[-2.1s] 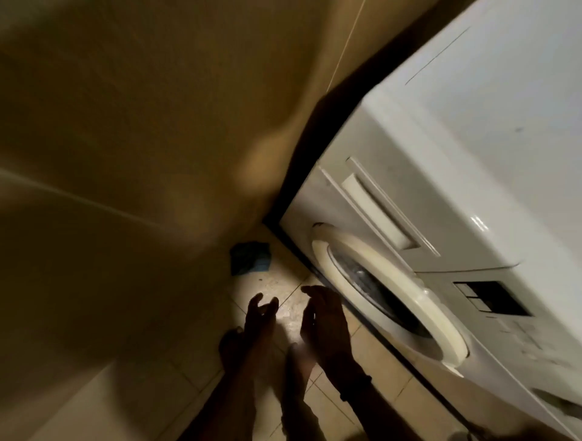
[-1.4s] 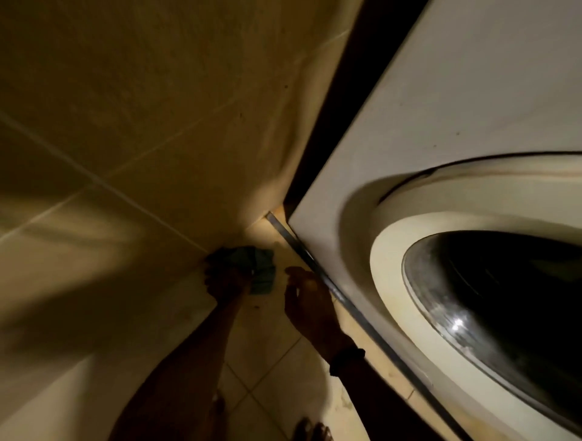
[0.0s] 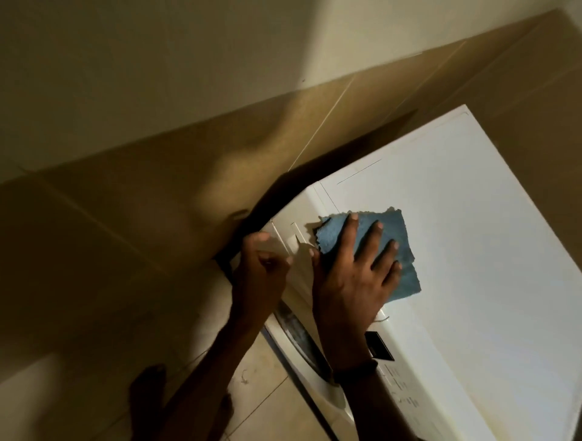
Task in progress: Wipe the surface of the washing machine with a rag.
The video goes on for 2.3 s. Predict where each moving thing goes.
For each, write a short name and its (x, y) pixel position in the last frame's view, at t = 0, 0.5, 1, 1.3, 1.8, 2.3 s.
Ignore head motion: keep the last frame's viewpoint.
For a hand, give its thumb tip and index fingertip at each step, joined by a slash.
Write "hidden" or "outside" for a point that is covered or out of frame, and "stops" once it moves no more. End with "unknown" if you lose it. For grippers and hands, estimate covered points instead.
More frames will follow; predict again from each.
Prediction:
blue rag: (371, 252) (328, 269) (319, 273) (359, 315) (388, 292) (413, 400)
left hand: (287, 258)/(264, 236) (246, 273)/(227, 259) (236, 275)/(215, 259) (243, 291)/(225, 272) (268, 279)/(252, 257) (367, 210)/(347, 176)
right hand: (313, 246)/(358, 218) (311, 313)/(307, 279) (281, 315)/(288, 295) (323, 348)/(339, 301) (346, 313)/(387, 277) (382, 422)/(386, 380)

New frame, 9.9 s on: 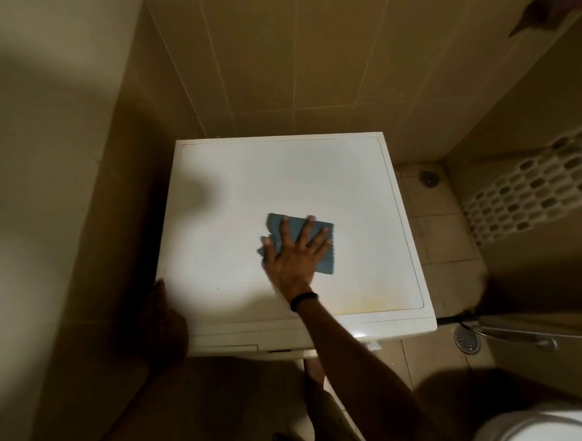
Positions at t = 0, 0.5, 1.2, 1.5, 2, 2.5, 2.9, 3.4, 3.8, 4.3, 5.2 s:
blue rag: (300, 243) (369, 249) (383, 239) (332, 218) (354, 176) (334, 161) (285, 163) (237, 149) (253, 177) (271, 227) (201, 301)
left hand: (167, 299)/(156, 282) (193, 281)/(180, 270) (241, 253)/(216, 249) (241, 256)/(216, 251) (242, 255)/(218, 250) (243, 258)/(219, 250) (244, 257)/(220, 250) (242, 256)/(217, 250) (217, 256)/(205, 254) (183, 286)/(173, 289) (130, 308)/(152, 320)
right hand: (267, 243)/(287, 222) (332, 252)/(356, 236) (361, 234)/(381, 218) (319, 222)/(334, 198) (332, 175)/(345, 158) (305, 154)/(323, 143) (260, 159)/(274, 143) (212, 149)/(228, 135) (231, 191)/(235, 166) (255, 235)/(256, 209) (174, 336)/(179, 300)

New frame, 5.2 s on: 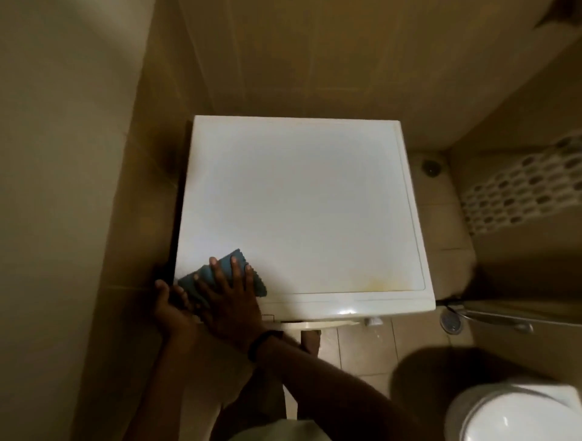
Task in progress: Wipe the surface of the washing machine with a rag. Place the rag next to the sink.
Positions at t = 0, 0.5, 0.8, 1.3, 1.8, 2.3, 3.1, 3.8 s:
blue rag: (223, 277) (350, 293) (407, 281) (387, 345) outside outside outside hidden
left hand: (157, 280)/(177, 292) (200, 269)/(211, 284) (206, 267)/(217, 286) (206, 269)/(217, 284) (438, 398)/(432, 396) outside unknown
right hand: (198, 307)/(202, 275) (336, 296)/(352, 271) (390, 285)/(412, 270) (416, 347)/(389, 333) outside/(450, 410) outside unknown

